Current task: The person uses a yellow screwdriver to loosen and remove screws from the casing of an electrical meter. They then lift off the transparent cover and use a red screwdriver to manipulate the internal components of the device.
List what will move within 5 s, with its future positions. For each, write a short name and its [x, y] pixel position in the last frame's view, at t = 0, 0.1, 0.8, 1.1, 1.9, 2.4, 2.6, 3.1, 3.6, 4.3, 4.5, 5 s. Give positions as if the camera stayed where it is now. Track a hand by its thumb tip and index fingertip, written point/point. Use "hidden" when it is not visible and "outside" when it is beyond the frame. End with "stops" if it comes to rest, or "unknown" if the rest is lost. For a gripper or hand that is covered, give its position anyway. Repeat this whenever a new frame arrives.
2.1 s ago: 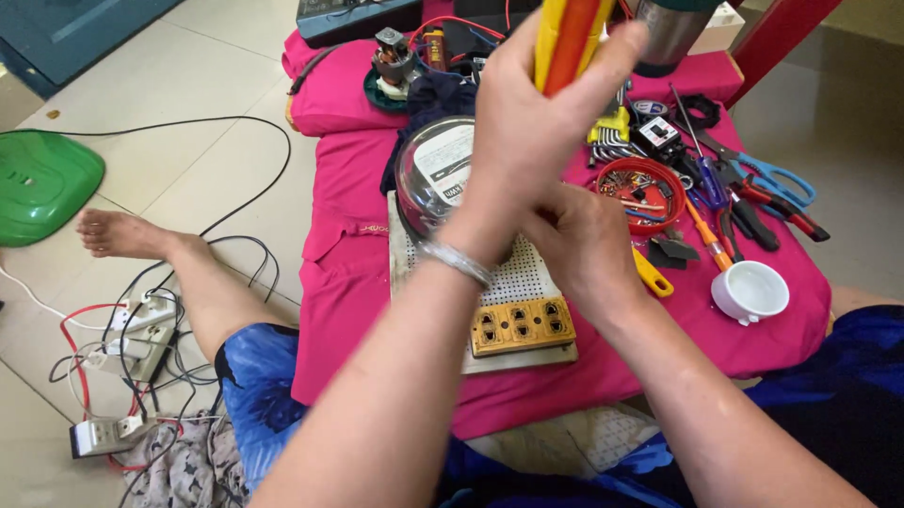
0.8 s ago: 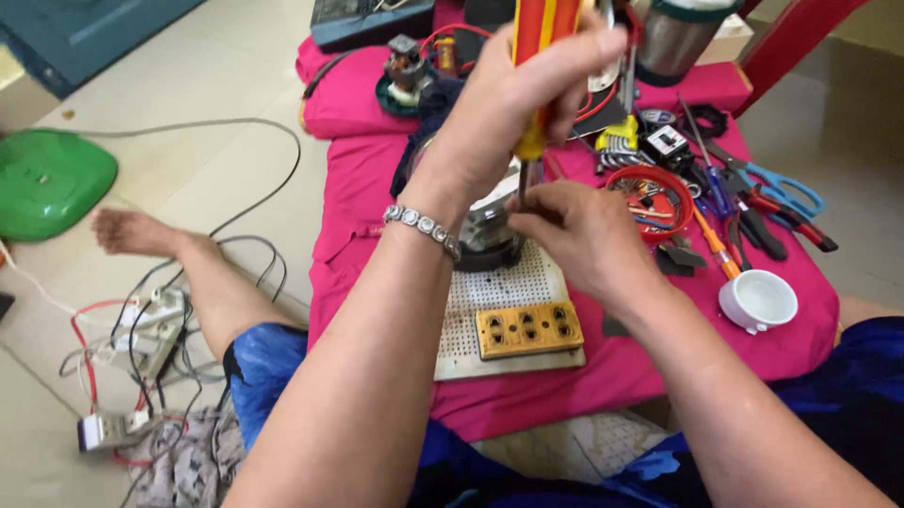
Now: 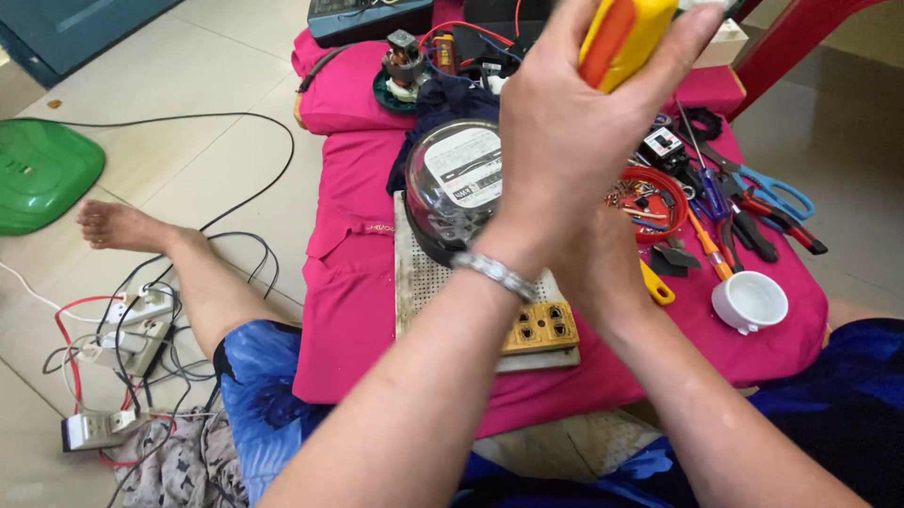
yellow and red screwdriver: [610, 63] [613, 68] [596, 44] [578, 58] [584, 78] [758, 123] [718, 155] [619, 178] [580, 173] [550, 175] stops
left hand: [702, 39]/[642, 8] [695, 82]/[670, 89] [650, 55]/[608, 36] [631, 76]/[615, 76] [650, 69]/[590, 80] [508, 175]/[471, 141] [528, 254]/[458, 165] [509, 219]/[436, 153] [474, 202]/[403, 163] [406, 159]/[413, 156] [404, 142]/[409, 140] [416, 134]/[413, 140]
right hand: [548, 225]/[555, 232] [522, 238]/[529, 236] [527, 227]/[535, 221] [518, 233]/[524, 230] [543, 226]/[552, 233] [598, 199]/[598, 208] [606, 219]/[609, 231] [574, 250]/[580, 266] [577, 237]/[590, 250] [451, 222]/[510, 159] [449, 194]/[520, 129] [491, 170]/[511, 141]

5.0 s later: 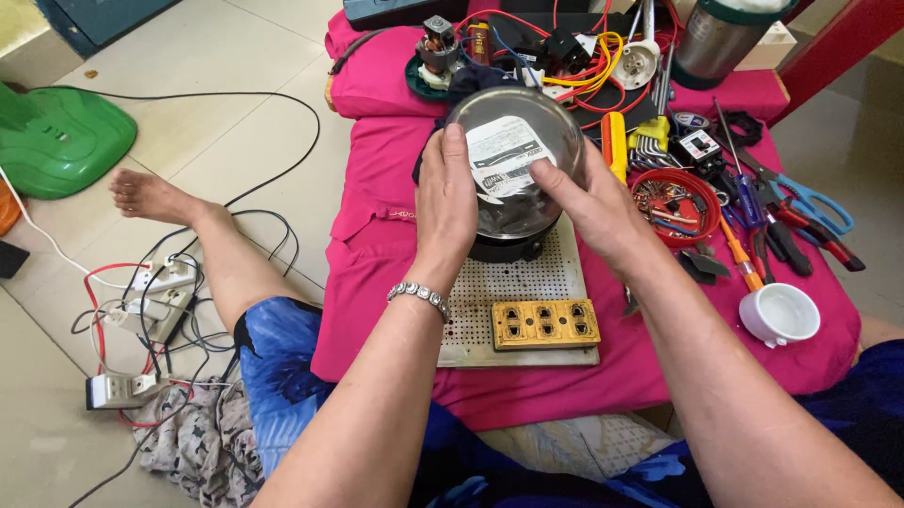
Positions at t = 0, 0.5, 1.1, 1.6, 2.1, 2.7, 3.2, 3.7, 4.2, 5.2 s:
transparent meter cover: [510, 161] [502, 169] [499, 174] [503, 180] [501, 171] [508, 207] [511, 210] [516, 205] stops
black electrical meter body: [507, 192] [501, 193] [499, 194] [503, 197] [496, 174] [502, 171] [504, 175] [508, 169] stops
left hand: [454, 122]/[447, 128] [437, 138]/[442, 136] [453, 160]/[431, 160] [479, 143]/[464, 163] [484, 193]/[446, 170] [525, 269]/[441, 194] [515, 267]/[432, 167] [531, 233]/[453, 141] [530, 248]/[456, 159] [544, 248]/[450, 160]
right hand: [530, 162]/[549, 134] [512, 167]/[538, 137] [533, 163]/[561, 152] [520, 173]/[550, 214] [515, 184]/[560, 152] [547, 256]/[563, 137] [551, 250]/[566, 134] [551, 248]/[569, 131] [563, 259]/[567, 144] [571, 260]/[575, 147]

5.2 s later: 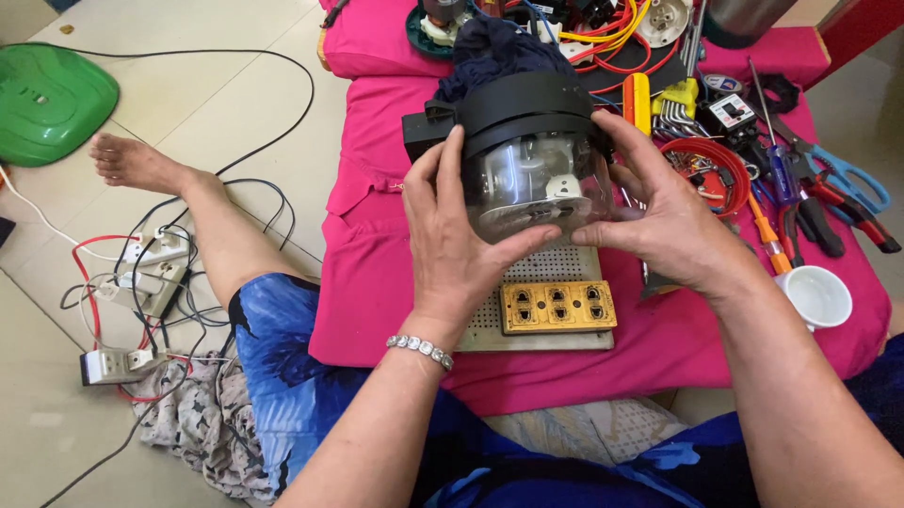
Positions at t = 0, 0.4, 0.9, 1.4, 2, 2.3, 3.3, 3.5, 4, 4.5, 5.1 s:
transparent meter cover: [537, 186] [536, 182] [536, 175] [513, 170] [533, 175] [535, 176] [667, 119] [690, 113] [687, 101] [605, 90] [568, 77]
black electrical meter body: [525, 141] [528, 143] [531, 140] [513, 169] [536, 194] [537, 200] [492, 188] [492, 188] [523, 194] stops
left hand: [558, 232]/[456, 131] [559, 219]/[451, 146] [544, 218]/[440, 143] [518, 152]/[438, 114] [484, 106]/[469, 136] [458, 139]/[467, 135] [646, 30]/[670, 5] [646, 51]/outside [454, 175]/[445, 160] stops
right hand: [587, 246]/[598, 118] [590, 240]/[608, 120] [587, 234]/[608, 111] [563, 200]/[587, 146] [581, 170]/[602, 198] [538, 268]/[594, 151] [730, 126]/[658, 108] [737, 126]/[679, 107] [728, 105]/[675, 111] [674, 80]/[632, 93] [628, 46]/[596, 65]

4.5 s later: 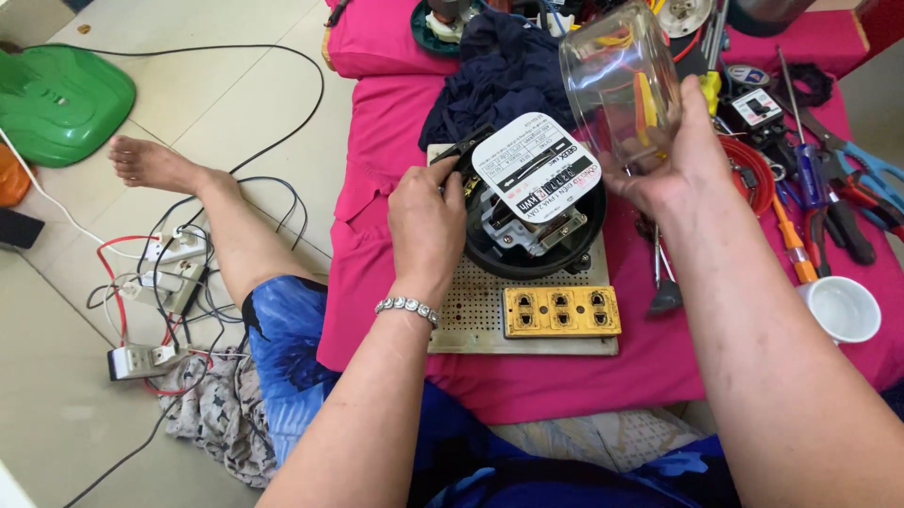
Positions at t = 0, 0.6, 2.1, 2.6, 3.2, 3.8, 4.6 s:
transparent meter cover: [621, 87] [583, 75] [587, 86] stops
black electrical meter body: [534, 200] [531, 202] [542, 203] [534, 203] [531, 201] [521, 201] [514, 204]
left hand: [453, 179]/[454, 161] [454, 180]/[451, 162] [470, 182]/[470, 167] [465, 177]/[469, 159] [461, 228]/[451, 213] [449, 219]/[439, 205] [437, 204]/[437, 201]
right hand: [695, 78]/[650, 91] [645, 42]/[612, 61] [587, 164]/[578, 160] [590, 173]/[584, 171] [597, 180]/[586, 169] [584, 177]/[579, 164] [590, 192]/[583, 175]

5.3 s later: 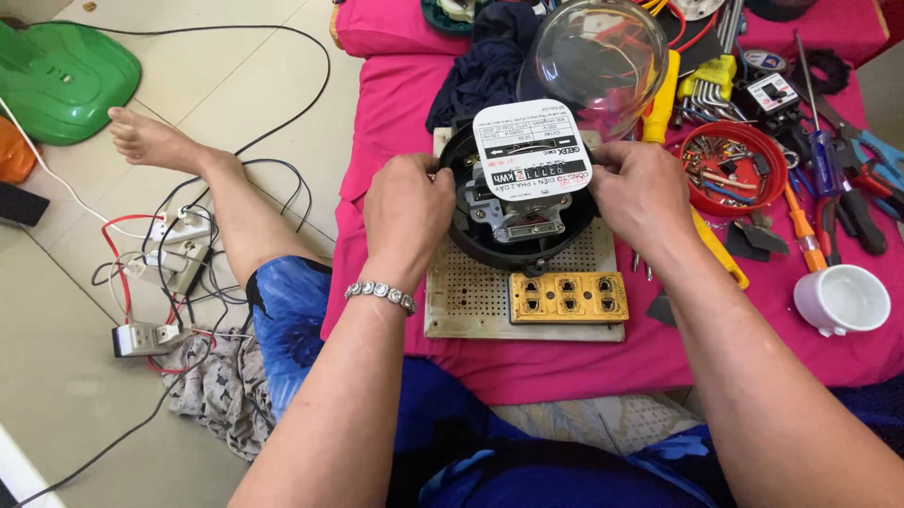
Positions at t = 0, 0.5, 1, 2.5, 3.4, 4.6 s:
transparent meter cover: [596, 65] [596, 65] [596, 65] [596, 65] [606, 55] [599, 12]
black electrical meter body: [525, 183] [522, 183] [495, 195] [527, 181] [480, 171] [492, 175]
left hand: [444, 175]/[441, 174] [446, 179]/[443, 175] [435, 161]/[436, 159] [479, 130]/[458, 107] [418, 120]/[403, 110] [444, 129]/[432, 118]
right hand: [595, 174]/[585, 160] [594, 169]/[584, 157] [570, 211]/[574, 204] [562, 219]/[574, 177] [592, 102]/[643, 112] [630, 20]/[608, 27]

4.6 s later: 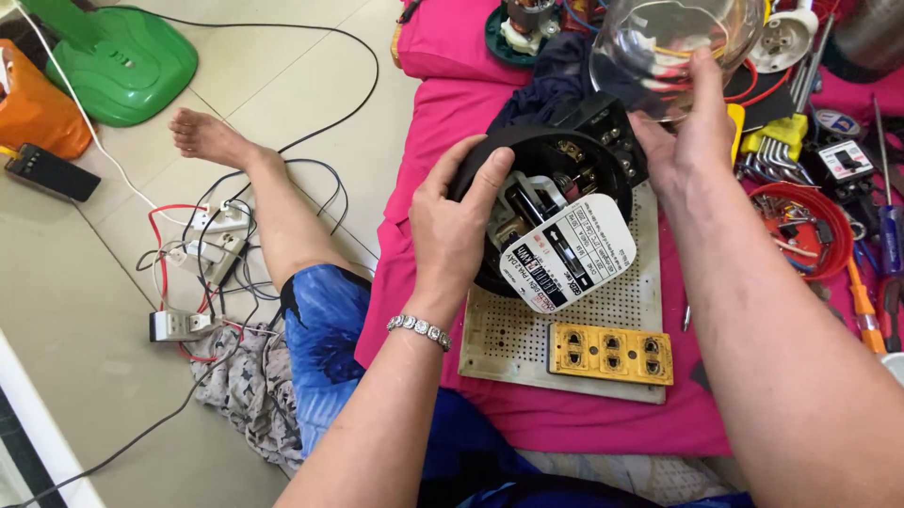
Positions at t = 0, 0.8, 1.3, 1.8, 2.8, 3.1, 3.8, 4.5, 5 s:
black electrical meter body: [547, 212] [553, 210] [582, 221] [579, 203] [571, 193] [567, 190] [574, 188] [595, 174] [579, 176]
thin red screwdriver: [686, 220] [686, 220] [686, 220] [679, 169] [655, 175] [651, 169] [765, 342] [731, 324] [729, 292]
left hand: [503, 162]/[487, 145] [512, 163]/[489, 141] [597, 182]/[551, 126] [595, 171]/[553, 112] [574, 145]/[529, 100] [563, 132]/[522, 93] [568, 142]/[534, 100] [599, 125]/[564, 79] [570, 127]/[542, 86]
right hand: [707, 56]/[677, 58] [768, 185]/[771, 185] [711, 212]/[697, 202] [685, 197]/[715, 197] [685, 181]/[677, 189] [673, 180]/[670, 193] [731, 306]/[734, 270] [750, 364]/[724, 297] [767, 336]/[733, 289]

